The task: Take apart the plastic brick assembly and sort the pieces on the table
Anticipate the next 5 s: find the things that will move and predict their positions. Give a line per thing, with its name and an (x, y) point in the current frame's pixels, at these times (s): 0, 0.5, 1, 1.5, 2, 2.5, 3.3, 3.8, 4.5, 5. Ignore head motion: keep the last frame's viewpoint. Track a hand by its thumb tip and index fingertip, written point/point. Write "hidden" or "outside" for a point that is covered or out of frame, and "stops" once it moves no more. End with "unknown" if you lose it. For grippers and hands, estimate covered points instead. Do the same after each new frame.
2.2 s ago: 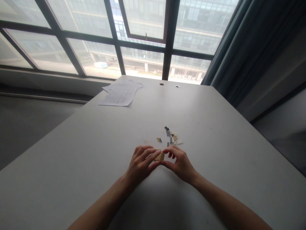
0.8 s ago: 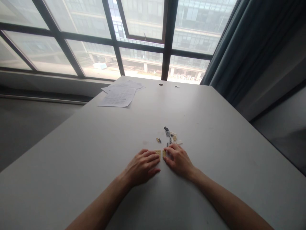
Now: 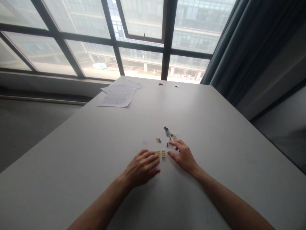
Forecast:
tiny gray brick: (160, 141) (160, 141) (162, 139) (164, 143) (167, 148) (169, 154) (164, 159) stops
long thin gray brick: (170, 139) (170, 139) (170, 139) (170, 139) (170, 139) (170, 139) (170, 139) (173, 144) (168, 154) (167, 154)
left hand: (159, 169)/(161, 162) (154, 148)/(154, 143) (162, 139)/(161, 138) (175, 139)/(176, 137) (175, 138)/(175, 138) (170, 154)/(168, 154) (149, 147)/(149, 147) (169, 148)/(171, 147) (161, 157)/(163, 152) (162, 157)/(165, 154)
right hand: (169, 152)/(168, 143) (184, 146)/(182, 142) (184, 146)/(182, 142) (184, 146)/(183, 142) (185, 145)/(182, 142) (170, 159)/(168, 151) (171, 144)/(169, 137) (175, 140)/(172, 149) (170, 158)/(166, 150) (168, 159)/(166, 151)

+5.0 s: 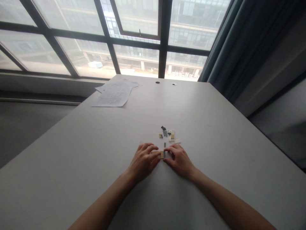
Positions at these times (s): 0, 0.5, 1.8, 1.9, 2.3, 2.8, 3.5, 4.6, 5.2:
left hand: (159, 157)/(162, 155) (154, 155)/(157, 148) (156, 165)/(159, 151) (156, 166)/(158, 150) (152, 164)/(153, 152) (153, 165)/(153, 152) (153, 165)/(153, 153) (152, 160)/(152, 149) (153, 159)/(153, 150)
right hand: (165, 160)/(164, 151) (166, 160)/(165, 149) (170, 155)/(167, 149) (168, 158)/(164, 153) (161, 169)/(158, 161) (162, 167)/(157, 158) (164, 159)/(162, 151) (179, 145)/(178, 140) (179, 145)/(178, 140)

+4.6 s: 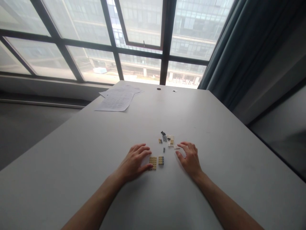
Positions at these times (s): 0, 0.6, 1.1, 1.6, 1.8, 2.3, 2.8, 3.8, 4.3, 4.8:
short tan studded plate: (172, 142) (172, 142) (172, 142) (172, 142) (172, 142) (172, 142) (172, 142) (161, 157) (160, 160) (166, 157)
white studded plate: (172, 137) (172, 137) (172, 137) (172, 137) (172, 137) (172, 137) (172, 137) (161, 155) (162, 158) (160, 159)
left hand: (151, 165)/(152, 154) (152, 164)/(152, 155) (152, 164)/(152, 155) (151, 164)/(152, 156) (151, 164)/(152, 155) (151, 163)/(152, 156) (151, 163)/(152, 156) (157, 159)/(157, 152) (160, 162)/(160, 159) (160, 162)/(160, 159)
right hand: (178, 151)/(177, 145) (178, 150)/(177, 146) (178, 151)/(177, 146) (178, 150)/(177, 146) (179, 145)/(176, 140) (178, 141)/(175, 136) (175, 139)/(173, 135) (162, 162)/(161, 151) (165, 156)/(164, 151) (161, 162)/(159, 155)

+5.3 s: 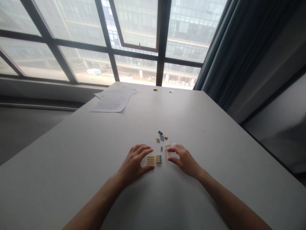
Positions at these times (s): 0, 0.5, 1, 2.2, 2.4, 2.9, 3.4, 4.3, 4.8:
white studded plate: (167, 151) (174, 147) (174, 142) stops
gray studded plate: (162, 137) (162, 137) (162, 137) (162, 137) (162, 137) (165, 149) (164, 156) (165, 155) (164, 158)
left hand: (153, 165)/(153, 151) (153, 171)/(154, 154) (153, 170)/(154, 154) (163, 141)/(163, 137) (163, 140)/(163, 137) (164, 152)/(165, 145) (162, 157)/(162, 155) (164, 161)/(164, 152) (165, 164)/(165, 155)
right hand: (168, 158)/(167, 152) (175, 150)/(174, 145) (176, 143)/(175, 139) (177, 158)/(177, 152) (177, 156)/(176, 152) (172, 153)/(168, 151) (166, 156)/(164, 157) (166, 160)/(166, 162) (166, 159)/(166, 153)

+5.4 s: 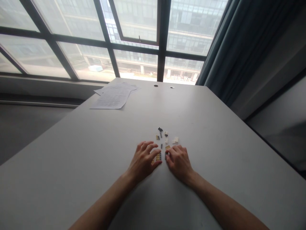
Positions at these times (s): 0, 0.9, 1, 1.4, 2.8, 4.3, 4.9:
thin gray brick: (161, 135) (161, 135) (161, 135) (162, 134) (165, 155) stops
left hand: (160, 160)/(161, 152) (162, 137)/(161, 133) (162, 137)/(161, 133) (164, 133)/(162, 132) (165, 160)/(165, 155) (145, 140)/(145, 139) (163, 164)/(165, 158)
right hand: (168, 156)/(166, 154) (172, 152)/(169, 148) (171, 152)/(169, 148) (171, 152)/(169, 148) (169, 157)/(167, 158) (181, 143)/(176, 143) (170, 160)/(170, 154)

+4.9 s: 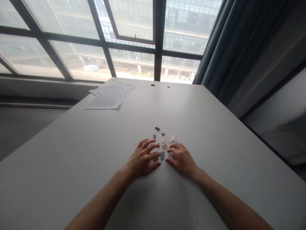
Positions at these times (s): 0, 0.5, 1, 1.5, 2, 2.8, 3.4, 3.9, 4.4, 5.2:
white studded plate: (174, 138) (174, 138) (174, 138) (174, 138) (174, 138) (174, 138) (174, 138) (173, 137) (165, 144) (170, 154)
left hand: (159, 163)/(161, 157) (161, 165)/(162, 159) (162, 165)/(162, 159) (162, 165)/(162, 159) (162, 165)/(162, 158) (142, 140)/(143, 137) (142, 140)/(143, 137) (142, 140)/(144, 137) (156, 149)/(156, 143) (152, 150)/(153, 146)
right hand: (167, 159)/(166, 153) (166, 159)/(165, 153) (166, 159)/(165, 153) (166, 159)/(164, 152) (166, 159)/(164, 152) (177, 142)/(174, 137) (174, 141)/(171, 134) (174, 137)/(174, 135) (169, 145)/(163, 146) (173, 158)/(171, 152)

